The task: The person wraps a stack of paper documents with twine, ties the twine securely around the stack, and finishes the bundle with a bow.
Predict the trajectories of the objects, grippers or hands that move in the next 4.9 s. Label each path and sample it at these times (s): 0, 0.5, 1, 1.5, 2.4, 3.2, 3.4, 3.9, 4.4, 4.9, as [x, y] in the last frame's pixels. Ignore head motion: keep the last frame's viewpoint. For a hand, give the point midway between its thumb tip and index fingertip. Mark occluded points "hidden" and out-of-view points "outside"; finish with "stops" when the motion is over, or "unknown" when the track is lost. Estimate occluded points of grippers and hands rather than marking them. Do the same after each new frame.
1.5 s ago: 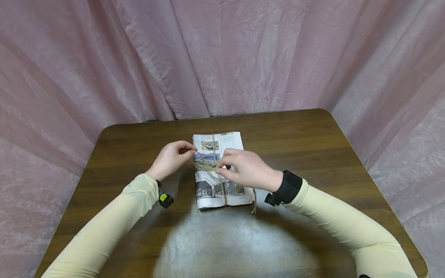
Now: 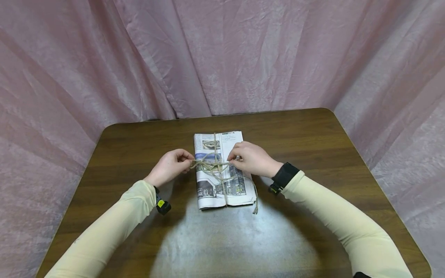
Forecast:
left hand: [191, 161] [192, 161] [189, 165] [190, 165] [198, 144] [209, 152] [207, 159] [208, 161] [204, 153] [205, 153]
right hand: [228, 161] [221, 170] [220, 157] [217, 154] [215, 157] [216, 157] [216, 156] [216, 156] [217, 158] [217, 148]

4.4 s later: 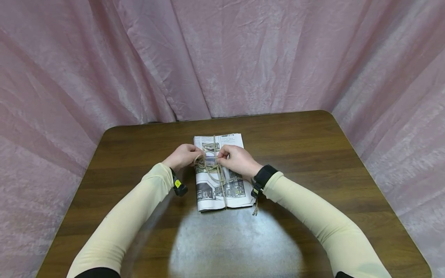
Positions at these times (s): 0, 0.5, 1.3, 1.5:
right hand: [216, 160] [217, 150] [211, 149] [210, 150]

